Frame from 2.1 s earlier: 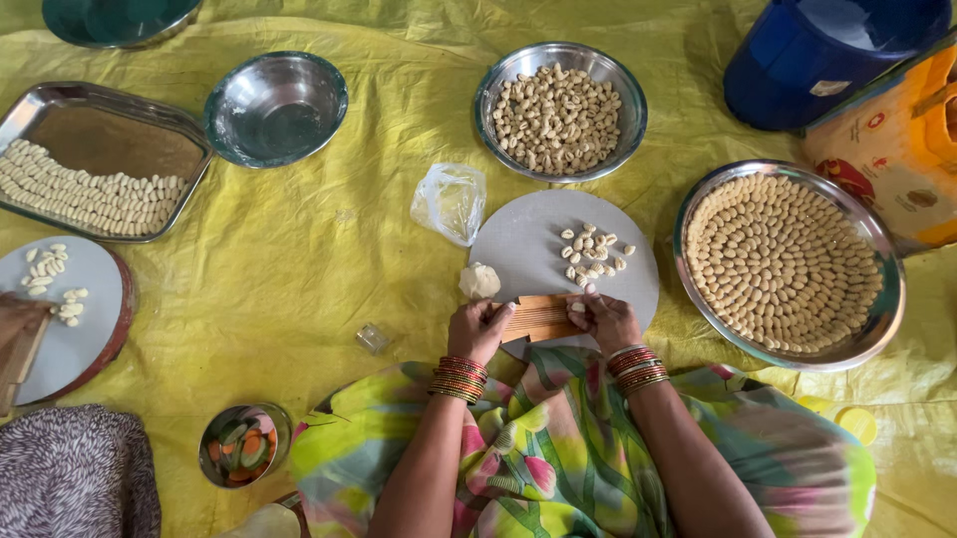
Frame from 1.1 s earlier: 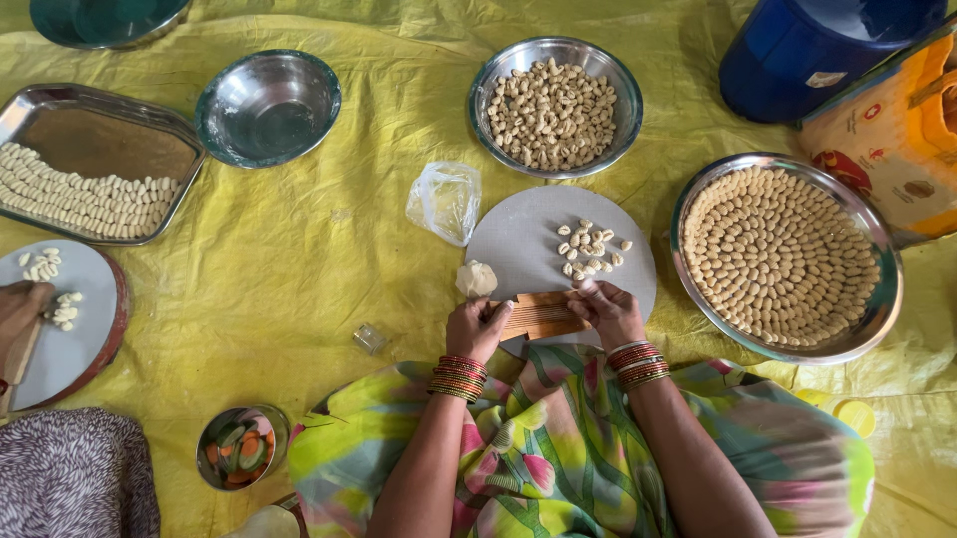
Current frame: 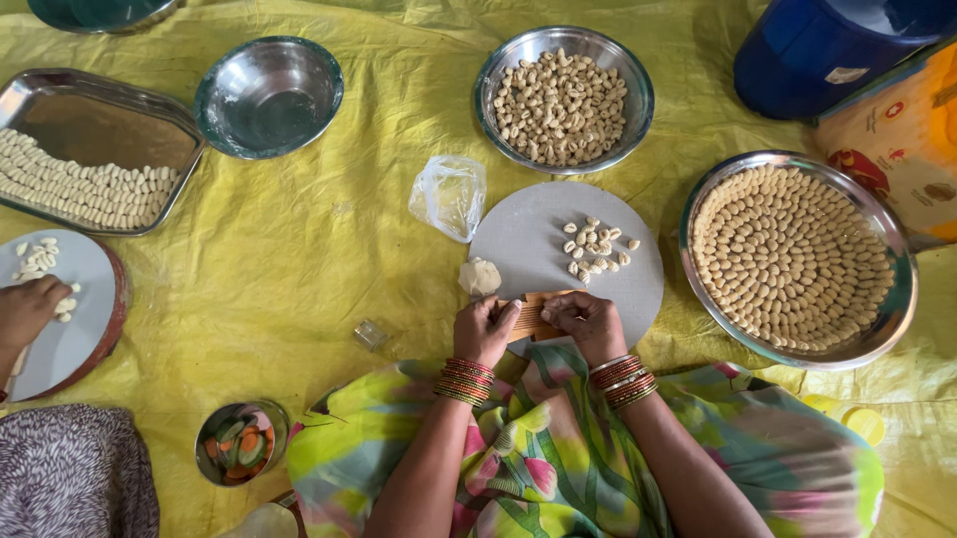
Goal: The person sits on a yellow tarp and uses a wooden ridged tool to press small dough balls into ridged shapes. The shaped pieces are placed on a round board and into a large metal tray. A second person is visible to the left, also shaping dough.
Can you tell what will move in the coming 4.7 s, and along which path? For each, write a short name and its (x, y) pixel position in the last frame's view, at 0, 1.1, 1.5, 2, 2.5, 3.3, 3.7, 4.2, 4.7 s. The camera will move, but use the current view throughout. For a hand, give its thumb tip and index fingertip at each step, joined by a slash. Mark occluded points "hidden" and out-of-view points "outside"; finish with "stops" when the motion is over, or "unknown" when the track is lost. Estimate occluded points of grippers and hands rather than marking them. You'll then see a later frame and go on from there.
small dough piece: (547, 314) (565, 310) (576, 309) (596, 298) hidden hidden hidden hidden hidden
left hand: (517, 303)/(511, 311) (512, 305)/(506, 316) (509, 306)/(492, 319) (491, 316)/(470, 318) (514, 312)/(517, 295) (531, 328)/(540, 331) (528, 338)/(533, 337) (512, 324)/(511, 324) (501, 315)/(508, 327)
right hand: (552, 316)/(551, 306) (576, 309)/(576, 303) (585, 311)/(581, 305) (626, 302)/(627, 271) (610, 298)/(610, 278) (539, 341)/(533, 328) (538, 352)/(537, 331) (595, 288)/(598, 275) (614, 290)/(605, 280)

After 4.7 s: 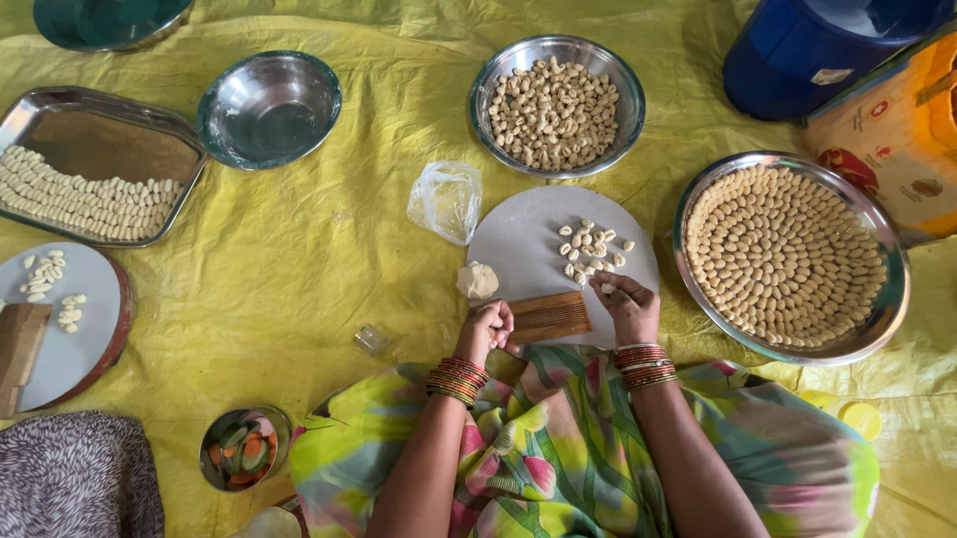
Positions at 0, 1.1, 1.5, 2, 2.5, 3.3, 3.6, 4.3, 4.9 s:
small dough piece: (607, 287) (587, 289) (585, 292) (581, 296) (577, 309) hidden hidden hidden (544, 316)
left hand: (499, 316)/(506, 328) (499, 328)/(464, 327) stops
right hand: (610, 289)/(601, 279) (586, 296)/(585, 279) (584, 299)/(582, 291) (580, 305)/(569, 286) (585, 284)/(573, 302) (597, 286)/(591, 285) (571, 295)/(570, 298) (628, 284)/(629, 280) (550, 319)/(551, 312)

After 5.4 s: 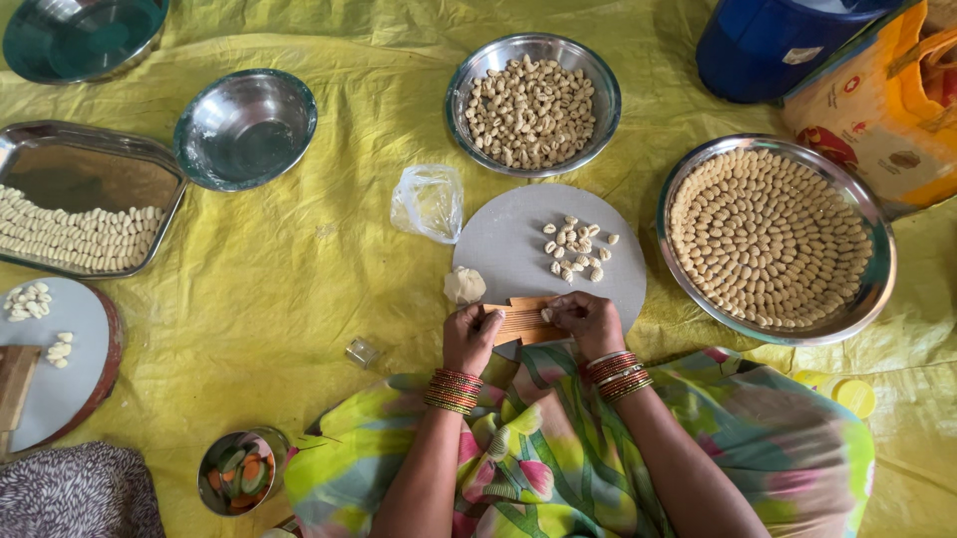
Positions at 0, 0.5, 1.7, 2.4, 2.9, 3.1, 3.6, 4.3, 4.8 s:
small dough piece: hidden hidden hidden hidden hidden hidden (521, 328) (569, 290) (572, 290)
left hand: (500, 311)/(493, 329) (499, 314)/(498, 322) (477, 334)/(448, 318) (496, 317)/(500, 309) (511, 320)/(525, 315) (515, 329)/(524, 333) (516, 334)/(520, 335) (481, 312)/(480, 336) (485, 331)/(454, 322)
right hand: (557, 317)/(553, 307) (566, 312)/(566, 307) (558, 313)/(569, 303) (560, 302)/(555, 288) (520, 342)/(517, 319) (522, 344)/(518, 326) (527, 333)/(533, 316) (574, 292)/(571, 289) (573, 289)/(569, 290)

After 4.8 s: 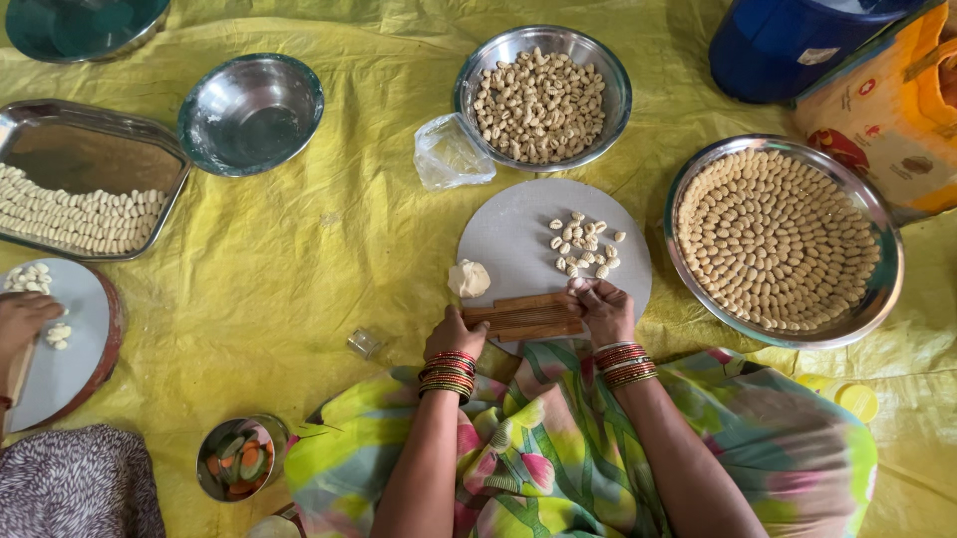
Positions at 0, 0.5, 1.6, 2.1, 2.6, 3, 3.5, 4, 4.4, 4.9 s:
small dough piece: (577, 284) hidden (543, 312) (555, 310) (565, 307) (576, 304) (579, 296) (585, 275) hidden hidden
left hand: (488, 322)/(457, 312) (505, 300)/(490, 316) (503, 299)/(488, 314) (502, 301)/(488, 315) (502, 299)/(487, 314) (496, 307)/(471, 313) (483, 315)/(470, 319) (500, 316)/(499, 280) (511, 306)/(508, 273) (525, 321)/(521, 330)
right hand: (578, 282)/(574, 284) (573, 293)/(571, 290) (548, 313)/(547, 305) (563, 311)/(560, 304) (578, 307)/(576, 303) (591, 306)/(581, 301) (580, 299)/(588, 287) (586, 291)/(594, 276) (521, 337)/(516, 312) (524, 337)/(521, 315)

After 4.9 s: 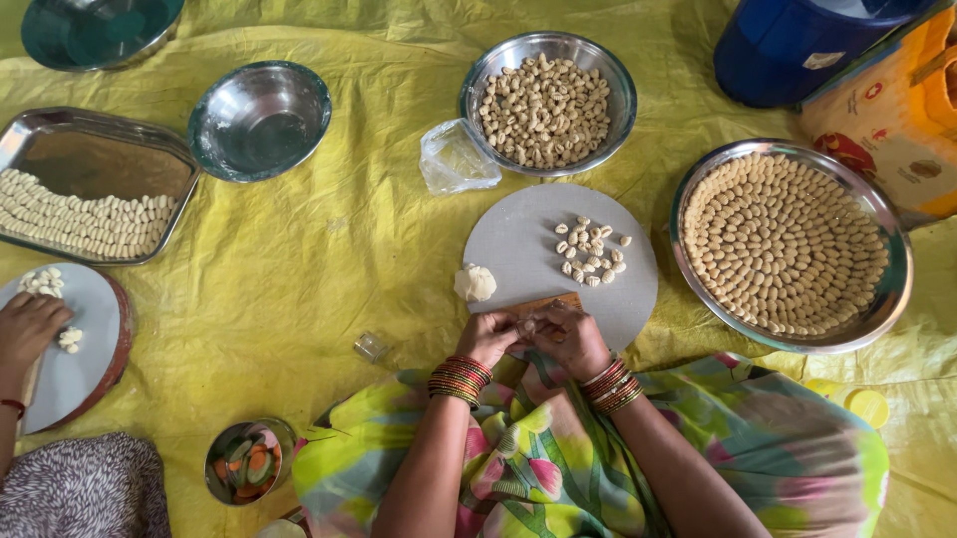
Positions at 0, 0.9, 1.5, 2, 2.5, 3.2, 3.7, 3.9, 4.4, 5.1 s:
ridged wooden paddle: (535, 306) (535, 306) (546, 323) (541, 318) (527, 323) (532, 330) (528, 333) (527, 329) (545, 313) (545, 313)
small dough piece: hidden (590, 283) (571, 298) (559, 306) (562, 306) (577, 297) (566, 300) (568, 299) hidden hidden
small dough piece: hidden (525, 306) hidden hidden hidden hidden hidden hidden hidden (531, 330)
left hand: (531, 324)/(527, 333) (516, 326)/(518, 307) (528, 329)/(542, 307) (516, 304)/(521, 298) (496, 301)/(487, 309) (484, 327)/(464, 333) (487, 320)/(474, 333) (485, 327)/(471, 323) (518, 326)/(521, 335) (524, 334)/(515, 343)
right hand: (529, 340)/(527, 318) (593, 286)/(598, 276) (575, 302)/(575, 292) (573, 307)/(570, 300) (562, 311)/(563, 299) (578, 295)/(577, 293) (565, 305)/(562, 298) (567, 295)/(562, 302) (541, 340)/(532, 318) (539, 348)/(536, 333)

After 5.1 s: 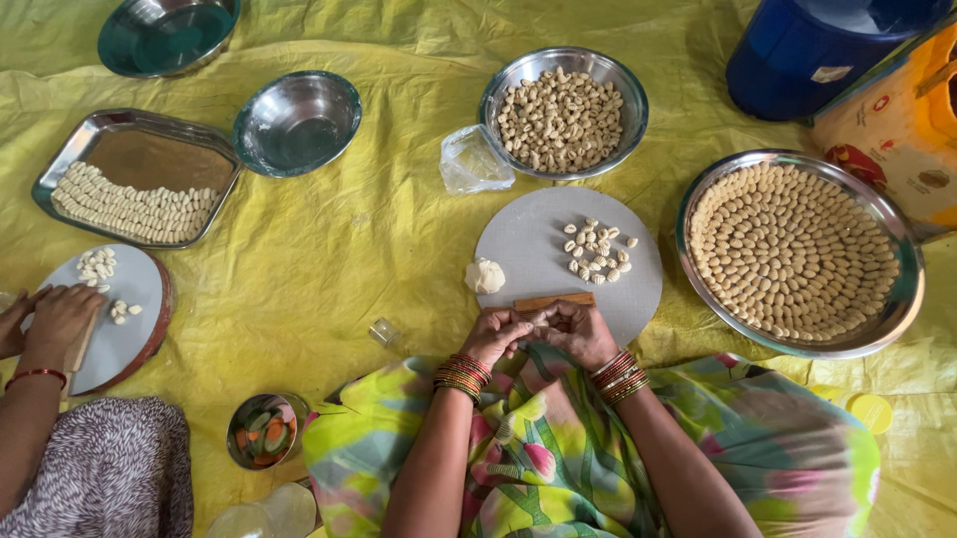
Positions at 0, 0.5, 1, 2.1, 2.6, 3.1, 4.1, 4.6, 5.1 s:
small dough piece: (535, 320) (506, 332) hidden hidden hidden (541, 235) (516, 251) stops
left hand: (529, 323)/(520, 332) (511, 317)/(516, 309) (493, 324)/(495, 317) (523, 305)/(530, 316) (529, 284)/(529, 262) (537, 239)/(543, 223) (506, 241)/(517, 257) (518, 320)/(531, 302) (584, 381)/(576, 364)
right hand: (542, 335)/(539, 322) (581, 294)/(586, 287) (587, 295)/(578, 286) (545, 317)/(543, 309) (557, 293)/(561, 307) (564, 296)/(555, 290) (567, 292)/(568, 280) (568, 299)/(574, 293) (635, 283)/(636, 276)

